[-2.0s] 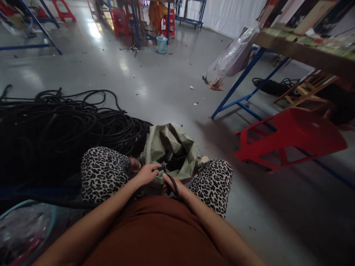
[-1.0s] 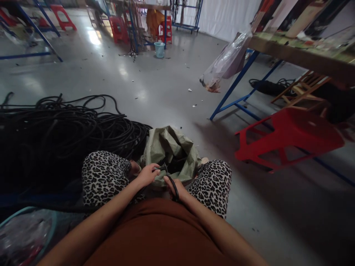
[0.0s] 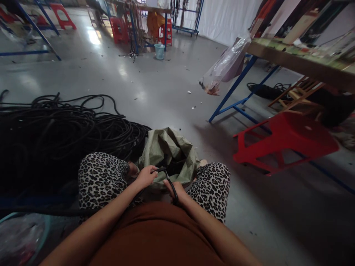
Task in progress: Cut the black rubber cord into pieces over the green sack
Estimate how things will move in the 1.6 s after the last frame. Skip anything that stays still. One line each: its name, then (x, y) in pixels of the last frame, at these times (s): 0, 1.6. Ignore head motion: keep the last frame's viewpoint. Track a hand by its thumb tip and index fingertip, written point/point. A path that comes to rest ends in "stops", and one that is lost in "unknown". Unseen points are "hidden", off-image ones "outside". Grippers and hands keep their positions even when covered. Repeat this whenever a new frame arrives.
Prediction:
black rubber cord: (68, 212) (64, 219)

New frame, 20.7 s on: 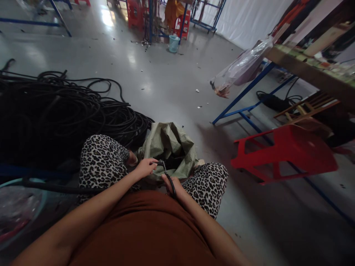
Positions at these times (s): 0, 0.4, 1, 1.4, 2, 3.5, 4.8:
right hand: (162, 174)/(166, 186) (162, 175)/(166, 187) (162, 172)/(161, 181) (160, 172)/(159, 181) (160, 172)/(159, 180) (162, 171)/(161, 183) (165, 171)/(164, 181)

